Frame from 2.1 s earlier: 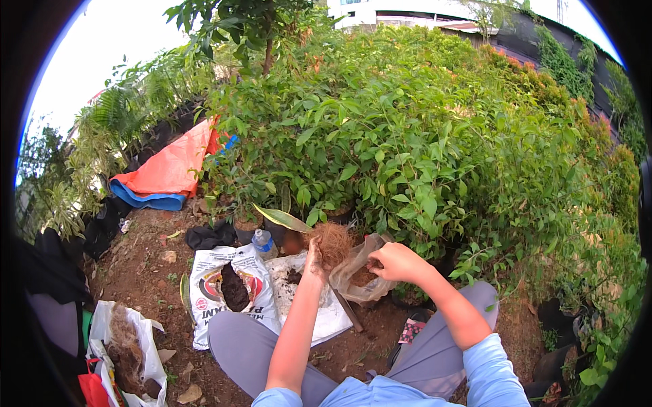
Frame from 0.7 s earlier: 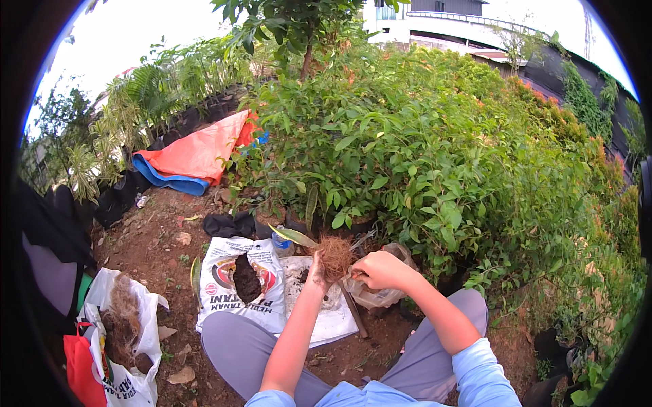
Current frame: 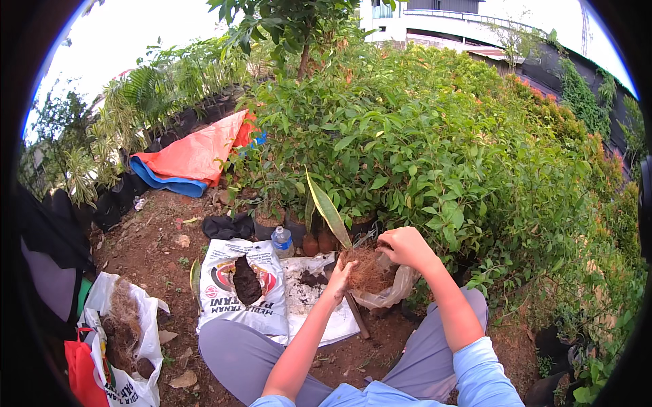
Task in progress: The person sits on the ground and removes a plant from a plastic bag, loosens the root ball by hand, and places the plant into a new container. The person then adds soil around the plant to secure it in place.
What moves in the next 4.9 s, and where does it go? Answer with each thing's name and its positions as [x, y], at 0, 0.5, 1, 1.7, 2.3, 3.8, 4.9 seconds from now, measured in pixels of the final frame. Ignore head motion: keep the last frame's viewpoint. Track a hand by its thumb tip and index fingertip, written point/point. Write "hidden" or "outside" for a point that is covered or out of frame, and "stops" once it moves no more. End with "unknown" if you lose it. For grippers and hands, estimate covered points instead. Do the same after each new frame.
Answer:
left hand: [356, 262]/[348, 252] [360, 265]/[353, 256] [364, 272]/[357, 257] [360, 262]/[357, 254] [364, 267]/[359, 256] [353, 259]/[357, 253] [353, 263]/[349, 256]
right hand: [381, 251]/[384, 243] [379, 243]/[381, 239] [380, 242]/[381, 237] [374, 262]/[373, 251] [372, 258]/[372, 249] [363, 262]/[364, 256] [388, 255]/[388, 247]

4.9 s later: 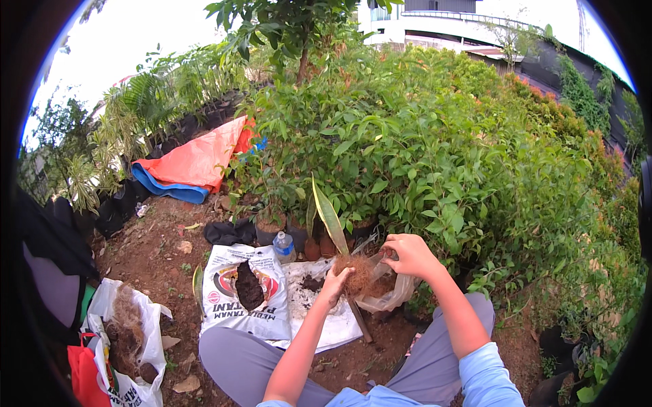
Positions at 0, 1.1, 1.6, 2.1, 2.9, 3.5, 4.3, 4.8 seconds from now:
snake plant with coir-wrapped root ball: [354, 273] [367, 279] [367, 280] [367, 273] [344, 260] [340, 255] [363, 256] [367, 265]
left hand: [353, 268]/[349, 261] [366, 277]/[355, 260] [365, 281]/[357, 261] [359, 269]/[358, 261] [332, 255]/[340, 251] [325, 251]/[338, 247] [352, 250]/[363, 248] [362, 258]/[350, 249]
right hand: [387, 260]/[386, 252] [388, 252]/[385, 247] [382, 243]/[386, 240] [372, 249]/[376, 248] [360, 268]/[360, 264] [368, 289]/[366, 285] [393, 296]/[390, 292] [389, 273]/[389, 268]

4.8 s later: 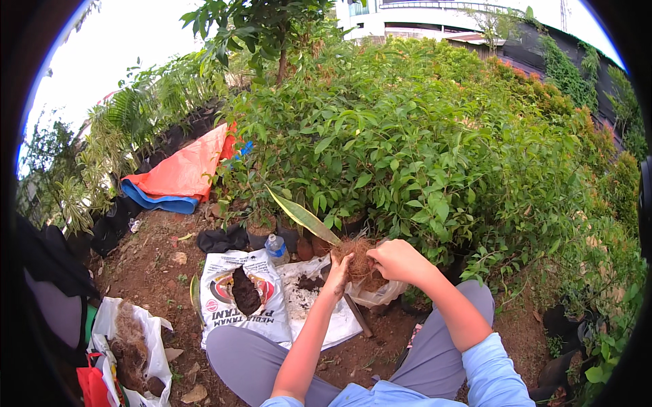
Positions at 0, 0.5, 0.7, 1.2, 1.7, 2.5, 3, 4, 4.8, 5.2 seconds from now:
snake plant with coir-wrapped root ball: [358, 259] [361, 267] [362, 267] [360, 272] [358, 272] [343, 254] [333, 239] [320, 243] [346, 266] [350, 269]
left hand: [352, 253]/[340, 245] [354, 262]/[338, 252] [352, 262]/[339, 252] [352, 270]/[338, 256] [350, 272]/[345, 259] [329, 258]/[330, 245] [318, 243]/[320, 235] [311, 243]/[308, 238] [343, 265]/[335, 254] [342, 268]/[335, 256]
right hand: [380, 266]/[379, 261] [380, 255]/[377, 251] [379, 251]/[374, 245] [376, 229]/[379, 226] [371, 232]/[373, 227] [362, 256]/[356, 249] [361, 268]/[353, 260] [376, 276]/[372, 274] [374, 260]/[372, 257] [373, 245]/[374, 241]

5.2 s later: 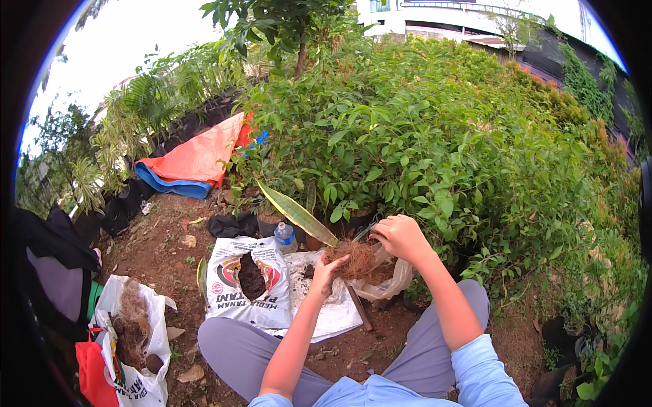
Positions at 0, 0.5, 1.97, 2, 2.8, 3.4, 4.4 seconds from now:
snake plant with coir-wrapped root ball: [354, 259] [355, 262] [340, 243] [339, 243] [341, 241] [353, 249] [355, 254]
left hand: [347, 258]/[341, 246] [347, 262]/[341, 246] [328, 247]/[327, 236] [326, 247]/[325, 237] [334, 244]/[326, 237] [348, 251]/[338, 242] [342, 260]/[335, 244]
right hand: [378, 237]/[379, 233] [387, 217]/[391, 216] [349, 260]/[353, 255] [345, 263]/[351, 255] [363, 261]/[364, 257] [380, 245]/[379, 242] [395, 212]/[399, 210]

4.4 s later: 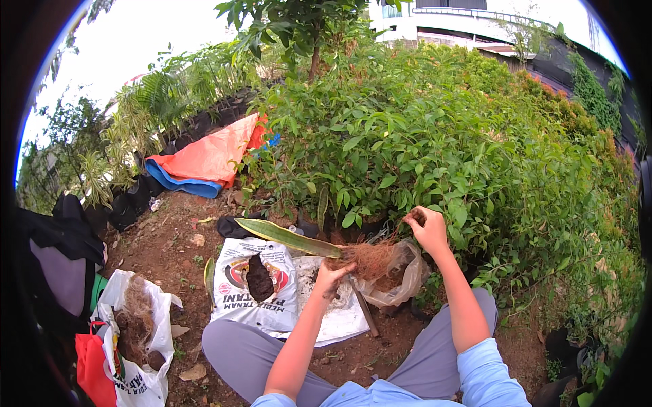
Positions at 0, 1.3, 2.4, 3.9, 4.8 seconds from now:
snake plant with coir-wrapped root ball: [367, 260] [342, 244] [361, 245] [365, 254] [349, 243]
left hand: [354, 266]/[347, 249] [333, 247]/[335, 244] [356, 251]/[353, 249] [352, 263]/[344, 252] [340, 251]/[342, 247]
right hand: [409, 219]/[412, 218] [349, 272]/[351, 272] [374, 268]/[375, 263] [394, 226]/[394, 226] [358, 274]/[360, 270]

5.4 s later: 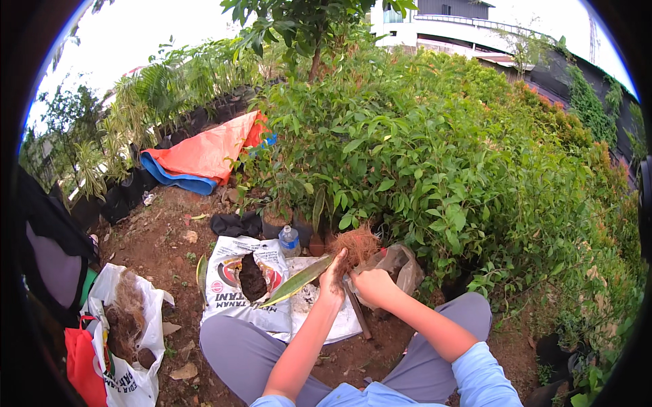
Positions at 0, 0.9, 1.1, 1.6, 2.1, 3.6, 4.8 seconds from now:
snake plant with coir-wrapped root ball: [354, 247] [361, 262] [356, 260] [352, 259] [341, 259] [332, 249] [355, 266]
left hand: [342, 254]/[346, 250] [356, 265]/[345, 257] [349, 263]/[338, 256] [343, 261]/[335, 251] [349, 265]/[339, 249] [335, 253]/[326, 239] [359, 266]/[357, 256]
right hand: [364, 285]/[360, 278] [386, 264]/[384, 259] [390, 251]/[390, 247] [385, 245]/[386, 242] [366, 259]/[366, 261] [369, 275]/[368, 275] [390, 246]/[390, 243]

